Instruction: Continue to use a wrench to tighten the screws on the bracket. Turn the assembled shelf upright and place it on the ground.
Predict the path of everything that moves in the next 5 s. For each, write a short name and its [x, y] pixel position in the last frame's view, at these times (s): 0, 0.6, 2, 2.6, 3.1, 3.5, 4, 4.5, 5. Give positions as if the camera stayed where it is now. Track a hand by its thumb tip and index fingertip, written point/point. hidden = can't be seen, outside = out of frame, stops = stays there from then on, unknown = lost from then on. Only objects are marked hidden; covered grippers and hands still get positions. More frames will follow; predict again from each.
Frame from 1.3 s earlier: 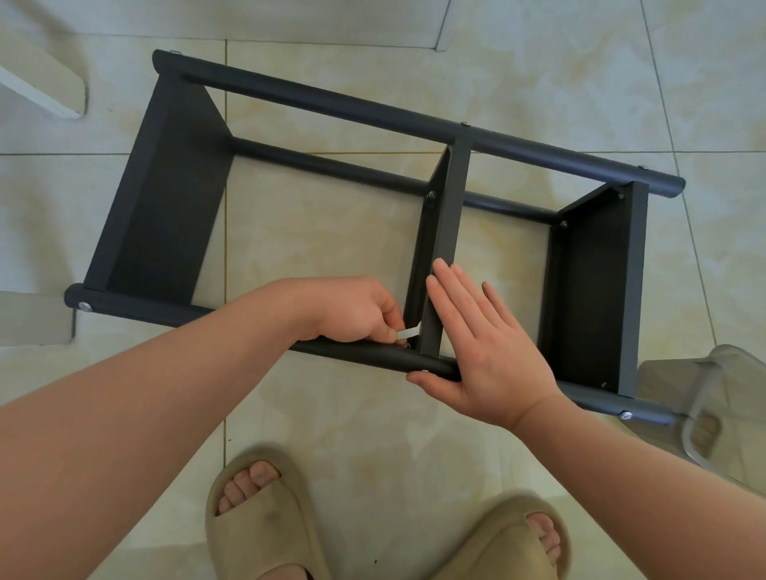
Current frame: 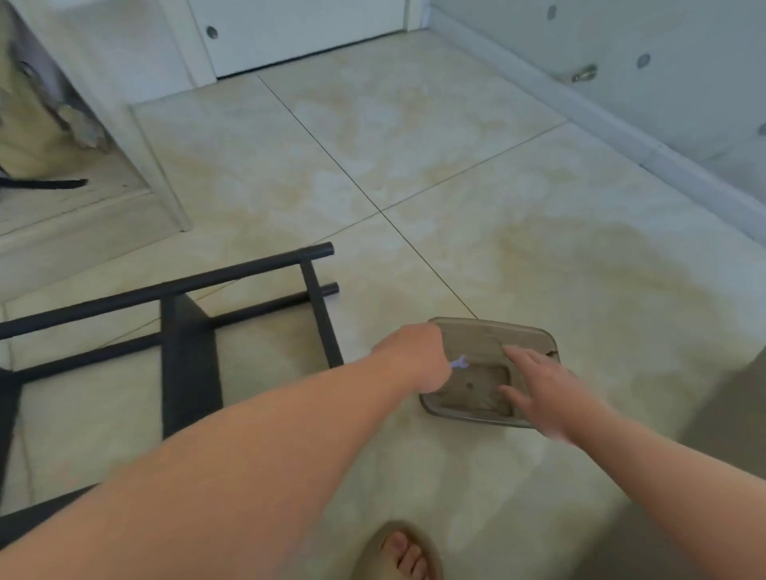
black three-tier shelf: [168, 371] [168, 371] [187, 352] [163, 171] [260, 141] [272, 151] [284, 155] stops
small silver wrench: [457, 362] [444, 402] hidden hidden hidden hidden hidden hidden hidden
left hand: [428, 366]/[423, 372] [419, 361]/[431, 352] [194, 359]/[185, 351] [184, 199]/[159, 187] [271, 173]/[265, 174] [282, 188]/[277, 188] [234, 244]/[233, 241] outside [80, 362]/[59, 310]
right hand: [500, 382]/[506, 341] [471, 376]/[468, 340] [334, 297]/[333, 274] outside outside outside [262, 71]/outside [148, 306]/[142, 175] [164, 383]/[163, 309]

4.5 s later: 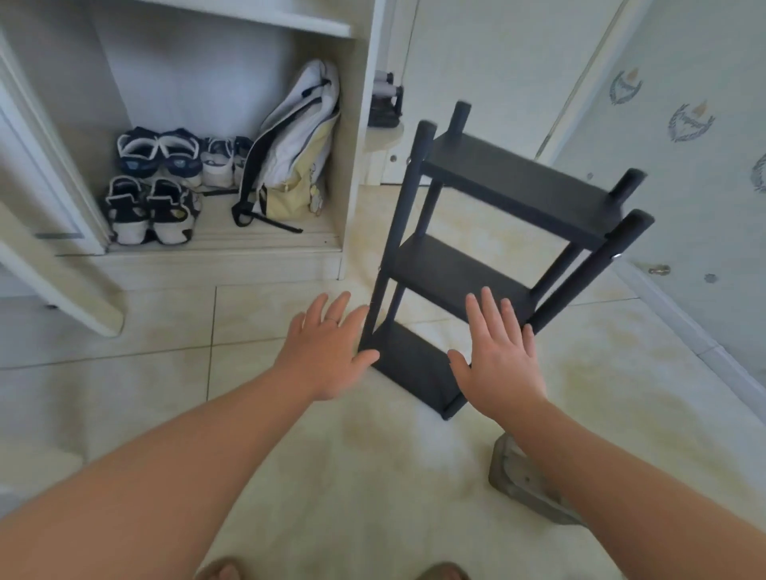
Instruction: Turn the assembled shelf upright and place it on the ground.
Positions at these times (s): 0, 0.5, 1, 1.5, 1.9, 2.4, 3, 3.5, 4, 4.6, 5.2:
black three-tier shelf: [467, 273] [467, 273] [467, 273] [467, 273] [467, 273] [479, 296] [549, 211] [610, 131] [640, 119] [636, 153] [630, 173]
left hand: [377, 345]/[365, 299] [340, 351]/[328, 317] [415, 201]/[372, 174] [550, 45]/[490, 49] [488, 82]/[448, 99] [472, 131]/[457, 143] [574, 20]/[543, 45] outside outside/[640, 1] [657, 51]/[643, 61] [646, 89]/[636, 97]
right hand: [452, 343]/[474, 289] [378, 381]/[384, 338] [506, 242]/[496, 187] [703, 89]/[688, 65] [614, 145]/[637, 148] [596, 203]/[604, 226] [724, 92]/[715, 115] [751, 5]/[751, 15] [755, 16]/[754, 29] [724, 75]/[722, 92] [700, 112]/[699, 121]

